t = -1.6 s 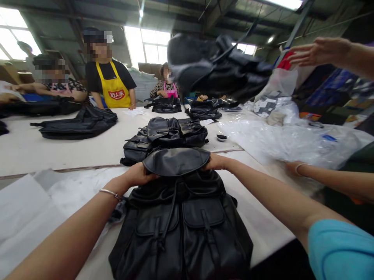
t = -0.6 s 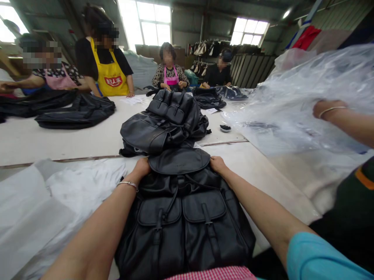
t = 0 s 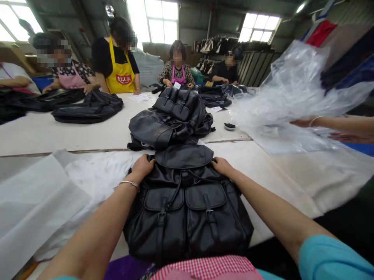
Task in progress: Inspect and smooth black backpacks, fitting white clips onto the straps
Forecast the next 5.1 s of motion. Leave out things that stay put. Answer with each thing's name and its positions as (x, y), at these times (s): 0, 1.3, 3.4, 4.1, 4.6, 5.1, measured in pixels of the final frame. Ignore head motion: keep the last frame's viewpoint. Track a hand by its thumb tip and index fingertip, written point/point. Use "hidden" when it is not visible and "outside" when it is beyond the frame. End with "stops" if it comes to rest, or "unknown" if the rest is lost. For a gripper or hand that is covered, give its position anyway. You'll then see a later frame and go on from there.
black leather backpack: (186, 202) (182, 222) (224, 180) (224, 179) (152, 258) (161, 214)
left hand: (154, 159)/(148, 157) (114, 247)/(119, 239) (140, 195)/(137, 191) (185, 192)/(186, 189) unknown
right hand: (210, 162)/(212, 163) (204, 227)/(194, 204) (244, 172)/(242, 163) (252, 171)/(246, 165) outside outside/(164, 268)

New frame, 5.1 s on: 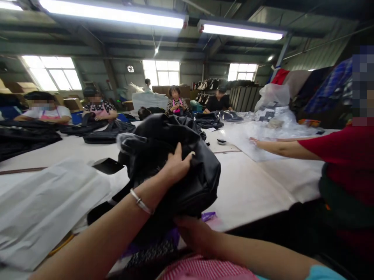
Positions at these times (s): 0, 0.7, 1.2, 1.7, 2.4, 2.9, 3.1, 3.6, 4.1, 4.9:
black leather backpack: (167, 171) (172, 199) (185, 201) (180, 200) (183, 199) (189, 199) (183, 189) (182, 192) (185, 196) (184, 195)
left hand: (188, 154)/(180, 147) (138, 192)/(133, 191) (148, 200)/(149, 194) (135, 221)/(137, 203) (150, 222)/(152, 192) (144, 227)/(155, 215) (143, 206)/(151, 197) (133, 210)/(145, 197) (164, 235)/(171, 213) (172, 193)/(167, 180)
right hand: (173, 227)/(167, 210) (223, 174)/(221, 175) (224, 184)/(223, 177) (212, 195)/(213, 187) (219, 198)/(216, 191) (234, 220)/(224, 196) (229, 200)/(220, 185) (237, 198)/(225, 190) (214, 217)/(207, 198) (215, 215)/(210, 198)

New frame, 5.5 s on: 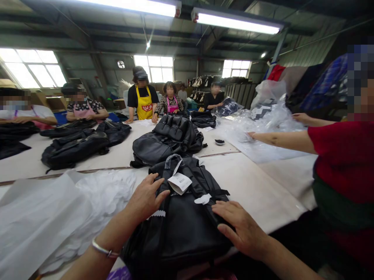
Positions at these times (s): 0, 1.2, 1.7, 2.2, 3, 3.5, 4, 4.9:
black leather backpack: (178, 214) (178, 204) (181, 196) (182, 203) (229, 189) (242, 187) (238, 180) (245, 179)
left hand: (167, 191)/(164, 180) (166, 164)/(167, 167) (158, 164)/(155, 161) unknown
right hand: (220, 227)/(212, 210) (211, 224)/(205, 200) (216, 219)/(209, 197) (216, 190)/(215, 183) (267, 175)/(271, 157) (256, 185)/(255, 176) (229, 174)/(225, 169) (194, 161)/(194, 158)

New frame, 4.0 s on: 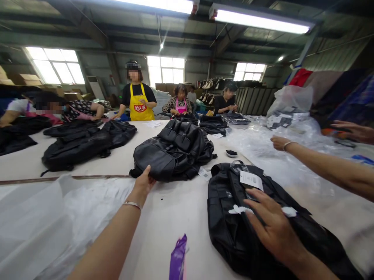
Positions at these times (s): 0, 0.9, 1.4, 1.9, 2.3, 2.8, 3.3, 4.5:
black leather backpack: (266, 222) (277, 224) stops
black leather backpack: (173, 145) (174, 142) (173, 174) (171, 258) (166, 268) (163, 268) outside (170, 241)
right hand: (253, 214)/(248, 204) (202, 177)/(202, 172) (200, 163)/(201, 165) (213, 174)/(210, 173) (222, 239)/(211, 221) (216, 230)/(216, 209) (364, 252)/(337, 207) (203, 235)/(213, 232)

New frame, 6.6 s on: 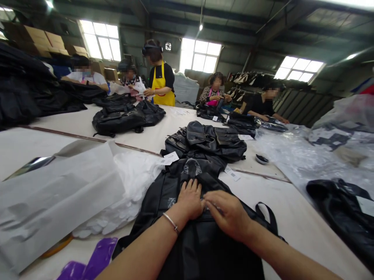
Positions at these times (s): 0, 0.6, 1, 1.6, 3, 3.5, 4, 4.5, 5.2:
black leather backpack: (190, 226) (187, 216) (189, 217) (189, 217) (188, 214) (191, 228) (215, 254) (207, 256) outside
left hand: (208, 200)/(202, 185) (209, 199)/(201, 184) (209, 199)/(202, 184) (209, 200)/(202, 185) (208, 199)/(202, 184) (207, 199)/(203, 186) (253, 231)/(241, 218) (247, 228)/(230, 222) (298, 220)/(283, 217)
right hand: (208, 204)/(201, 202) (188, 154)/(187, 155) unknown

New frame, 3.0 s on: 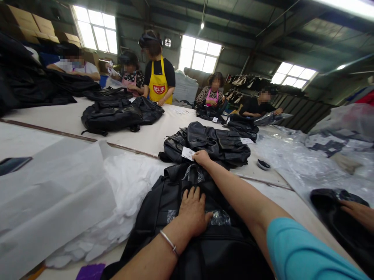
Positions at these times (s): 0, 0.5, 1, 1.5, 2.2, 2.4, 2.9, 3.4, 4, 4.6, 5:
black leather backpack: (190, 229) (193, 247) outside outside outside outside outside outside outside outside outside
left hand: (214, 213)/(205, 194) (212, 212)/(207, 196) (275, 263)/(256, 241) (260, 250)/(238, 241) outside/(332, 262) (347, 228)/(322, 227) (301, 195)/(300, 217) (241, 167)/(242, 175) (284, 179)/(282, 192) (281, 187)/(271, 198) (289, 199)/(281, 211)

